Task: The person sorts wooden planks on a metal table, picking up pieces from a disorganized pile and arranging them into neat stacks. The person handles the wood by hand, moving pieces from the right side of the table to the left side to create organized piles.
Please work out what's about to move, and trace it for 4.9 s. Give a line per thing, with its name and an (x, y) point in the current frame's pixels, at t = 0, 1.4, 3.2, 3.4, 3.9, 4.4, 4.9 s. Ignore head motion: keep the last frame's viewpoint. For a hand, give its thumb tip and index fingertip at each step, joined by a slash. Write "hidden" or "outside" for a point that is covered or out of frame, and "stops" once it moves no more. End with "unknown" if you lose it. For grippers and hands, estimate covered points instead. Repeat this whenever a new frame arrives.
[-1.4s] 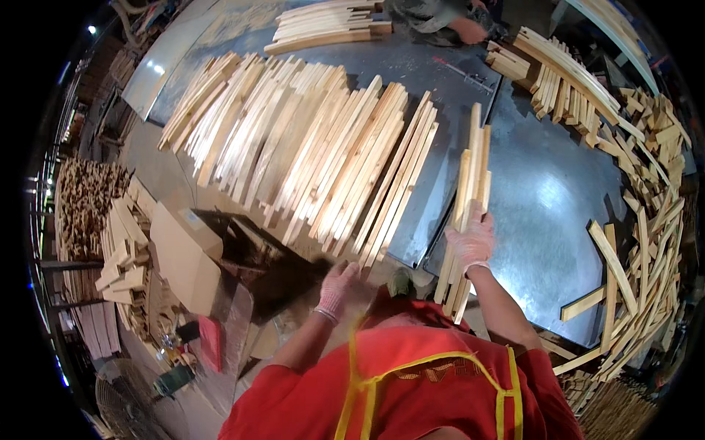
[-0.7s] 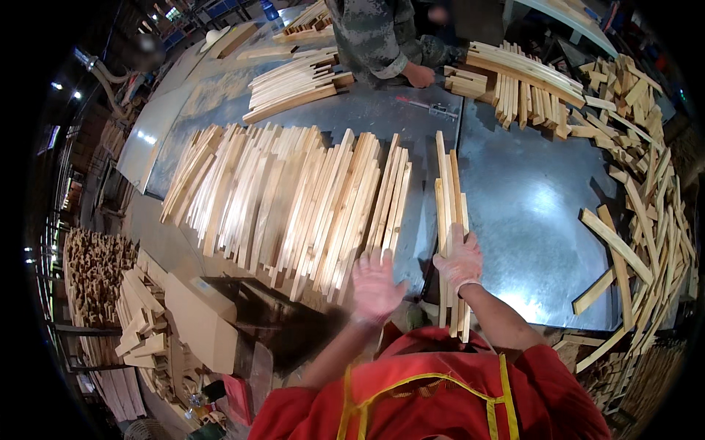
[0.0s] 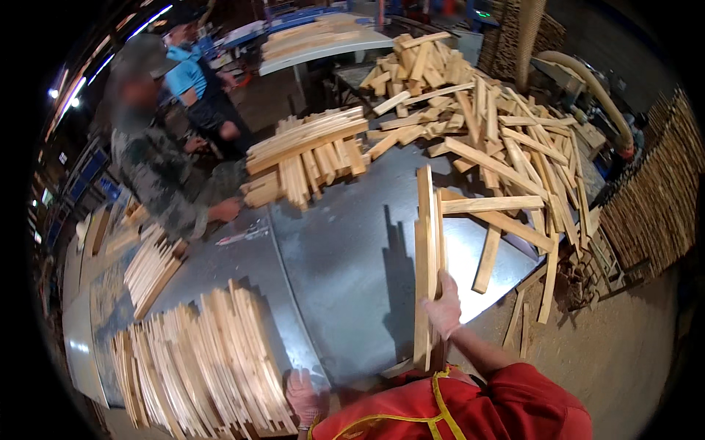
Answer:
wooden plank: hidden (347, 283) (390, 271) (388, 271) (413, 241) hidden hidden
long wooden plank: (492, 205) (492, 205) (403, 265) (400, 267) (431, 237) hidden hidden
flat wooden plank: hidden hidden (436, 264) (435, 263) (415, 260) hidden hidden
left hand: (322, 384)/(304, 370) (364, 321)/(363, 321) (407, 335)/(384, 326) (406, 336)/(384, 326) (461, 324)/(434, 305) (467, 304)/(447, 289) (460, 292)/(441, 278)
right hand: (422, 296)/(441, 269) (409, 305)/(407, 284) (439, 286)/(439, 260) (437, 285)/(438, 260) (429, 291)/(426, 273) (511, 119)/(523, 123) (491, 159)/(501, 156)

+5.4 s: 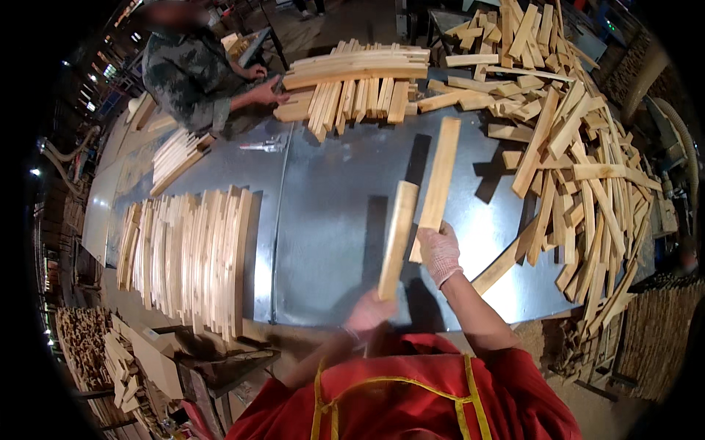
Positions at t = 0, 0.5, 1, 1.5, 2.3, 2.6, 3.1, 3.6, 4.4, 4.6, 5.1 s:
wooden plank: (397, 240) (358, 215) (382, 220) (365, 250) (335, 236) (309, 238) (302, 263) stops
wooden plank: (437, 185) (369, 247) hidden hidden hidden (317, 242) (313, 262) stops
long thin wooden plank: (536, 141) (536, 141) (535, 149) (513, 183) hidden hidden hidden hidden hidden hidden hidden
long wide wooden plank: hidden hidden hidden hidden hidden (607, 189) (591, 203) (548, 223) (416, 215) (404, 226) (408, 182)
left hand: (393, 303)/(393, 295) (356, 267)/(348, 261) (405, 266)/(387, 238) (371, 295)/(373, 283) (334, 291)/(323, 282) (311, 295)/(293, 274) (407, 322)/(402, 295) (434, 310)/(431, 288) (355, 314)/(346, 290) (380, 291)/(367, 267) (401, 251)/(391, 231)
right hand: (420, 233)/(425, 224) (366, 322)/(371, 307) (531, 103)/(546, 91) (492, 231)/(504, 212) (452, 277)/(456, 258) (596, 211)/(612, 208) (585, 215)/(601, 202) (535, 243)/(551, 227) (434, 272)/(448, 247) (416, 281)/(426, 258) (409, 269)/(408, 250)

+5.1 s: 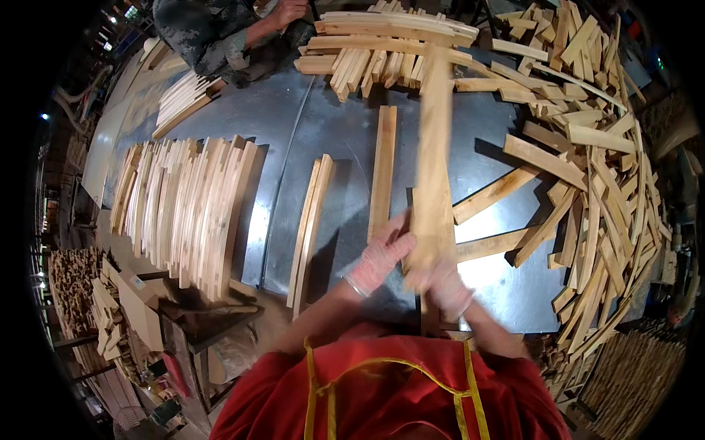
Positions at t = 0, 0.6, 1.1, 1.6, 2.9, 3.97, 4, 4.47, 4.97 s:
pale flat wooden plank: (488, 244) (488, 244) (488, 244) (488, 244) (488, 244) (350, 258) (334, 246) (296, 225) (295, 212)
tan wooden plank: (382, 174) (379, 166) (304, 225) (303, 219) (286, 222) (273, 246) (273, 246) hidden hidden
pale wooden plank: (438, 178) (438, 178) (438, 178) (435, 184) (314, 225) (291, 252) (291, 252) hidden hidden
tan wooden plank: (493, 194) (493, 194) (493, 194) (493, 194) (493, 194) (472, 199) (465, 209) (313, 245) (311, 227)
left hand: (413, 240)/(405, 214) (376, 231)/(366, 209) (298, 284)/(294, 260) (322, 289)/(297, 254) (305, 293)/(285, 261) (313, 330)/(314, 313) (304, 325)/(304, 308) (288, 278)/(277, 261) (308, 284)/(292, 253)
right hand: (416, 260)/(419, 237) (424, 278)/(438, 243) (435, 261)/(449, 229) (412, 246)/(431, 214) (405, 250)/(409, 223) (471, 218)/(485, 201) (463, 228)/(476, 207) (320, 279)/(329, 266) (315, 158)/(338, 143)

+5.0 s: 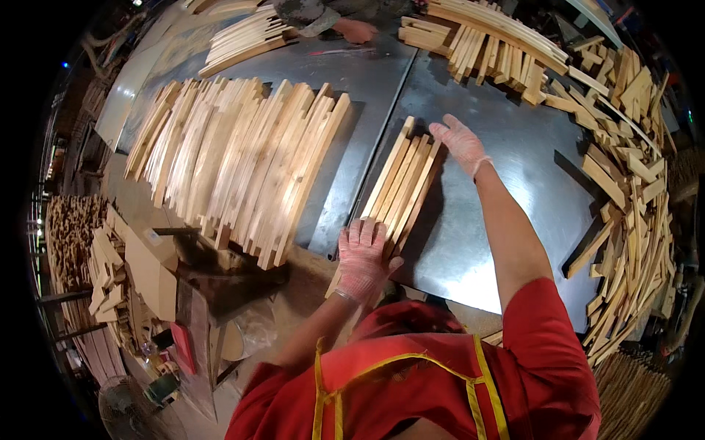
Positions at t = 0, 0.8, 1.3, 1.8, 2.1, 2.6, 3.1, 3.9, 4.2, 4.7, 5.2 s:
pale wooden plank: hidden (513, 198) (517, 189) (531, 200) (497, 160) (495, 99) (475, 18) (546, 58) (546, 58) hidden hidden
flat wooden plank: hidden (598, 239) (569, 238) (525, 202) (496, 162) (494, 100) (475, 17) (540, 61) (540, 61) hidden hidden
orange-tinted wooden plank: hidden hidden (624, 240) (624, 240) (624, 240) (624, 240) (624, 240) (624, 240) (624, 240) (611, 251) (523, 218)
tan wooden plank: hidden hidden (627, 273) (627, 273) (627, 273) (627, 273) (627, 273) (627, 273) (627, 273) (610, 281) (559, 241)
left hand: (393, 260)/(384, 224) (465, 265)/(458, 251) (468, 273)/(463, 264) (465, 269)/(472, 255) (449, 259)/(445, 249) (474, 170)/(465, 169) (498, 58)/(491, 59) (518, 252)/(516, 244) (536, 255)/(545, 236) (594, 264)/(597, 236) (494, 283)/(481, 270)
right hand: (435, 130)/(447, 121) (554, 209)/(552, 210) (559, 243)/(556, 237) (517, 275)/(511, 272) (542, 271)/(546, 256) (527, 252)/(534, 236) (534, 251)/(538, 241) (572, 232)/(574, 224) (622, 279)/(618, 276) (608, 282)/(603, 273) (542, 247)/(537, 240)

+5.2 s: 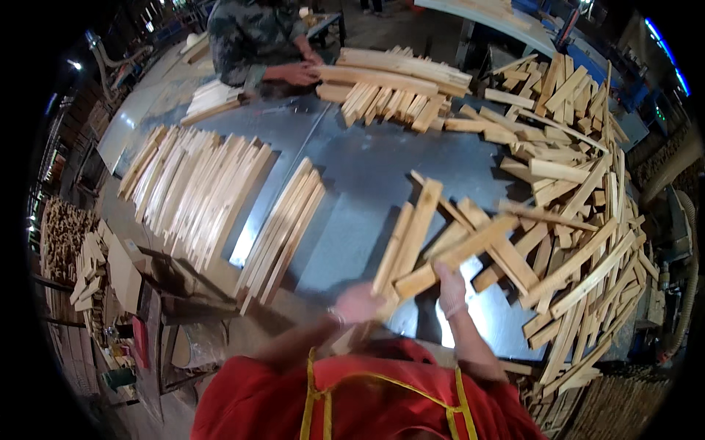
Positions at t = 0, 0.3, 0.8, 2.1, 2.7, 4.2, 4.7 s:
orange-tinted wooden plank: (414, 236) (350, 251) (359, 237) (363, 252) hidden hidden hidden
tan wooden plank: (457, 255) (413, 246) (369, 238) (367, 254) hidden hidden hidden
long pale wooden plank: (443, 242) (443, 242) (443, 242) (443, 242) (443, 242) (334, 265) (381, 209)
short tan wooden plank: (498, 244) (498, 244) (498, 244) (498, 244) (498, 244) (328, 226) hidden
orange-tinted wooden plank: hidden hidden hidden hidden (374, 242) (339, 241) (339, 241)
left hand: (385, 299)/(376, 290) (346, 285)/(340, 283) (359, 277)/(351, 271) (358, 291)/(352, 268) (386, 319)/(377, 281) (316, 280)/(312, 269) (319, 284)/(309, 258)
right hand: (442, 266)/(442, 261) (410, 272)/(409, 267) (379, 254)/(395, 233) (359, 278)/(361, 263) (507, 230)/(520, 210) (336, 295)/(332, 288) (381, 265)/(380, 257)

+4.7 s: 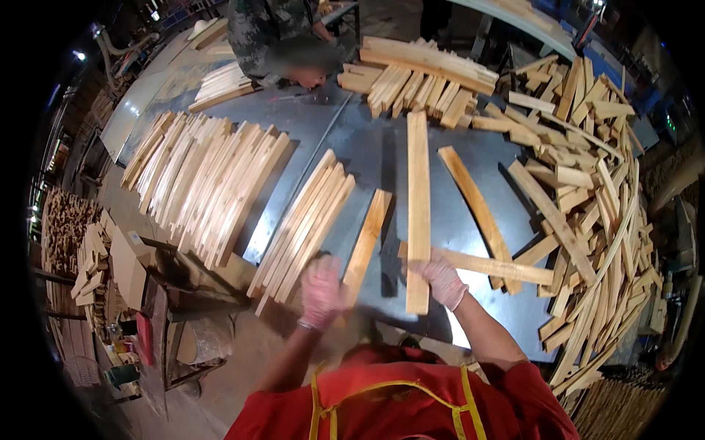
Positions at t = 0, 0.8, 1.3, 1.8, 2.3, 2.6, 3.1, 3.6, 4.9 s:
long pale wooden plank: (418, 211) (412, 52) (412, 52) hidden hidden hidden hidden hidden hidden
long orange-tinted plank: (480, 214) (480, 214) (480, 214) (480, 214) (469, 203) (409, 244) (342, 233) (347, 240) hidden
pale flat wooden plank: (485, 266) (485, 266) (474, 270) (410, 252) (392, 224) (397, 236) (329, 230) (337, 235) hidden
orange-tinted wooden plank: (366, 244) (375, 217) (371, 225) (382, 228) (384, 226) (391, 232) (321, 227) (329, 231) hidden
tan wooden plank: hidden hidden (531, 259) (531, 259) (531, 259) (531, 259) (531, 259) (519, 266) (379, 240)
long wooden plank: (551, 220) (551, 220) (551, 220) (551, 220) (551, 220) (551, 220) (551, 220) (551, 220) (517, 216)
left hand: (340, 285)/(331, 258) (383, 288)/(376, 268) (381, 287)/(375, 265) (375, 273)/(367, 251) (376, 285)/(369, 255) (381, 280)/(375, 253) (325, 272)/(317, 243) (403, 289)/(407, 257) (358, 272)/(349, 246)
right hand: (410, 268)/(407, 258) (424, 125)/(433, 111) (470, 277)/(471, 253) (403, 250)/(403, 258) (479, 256)/(495, 241) (386, 305)/(393, 291) (457, 283)/(468, 272) (492, 270)/(493, 264) (492, 274)/(511, 264)

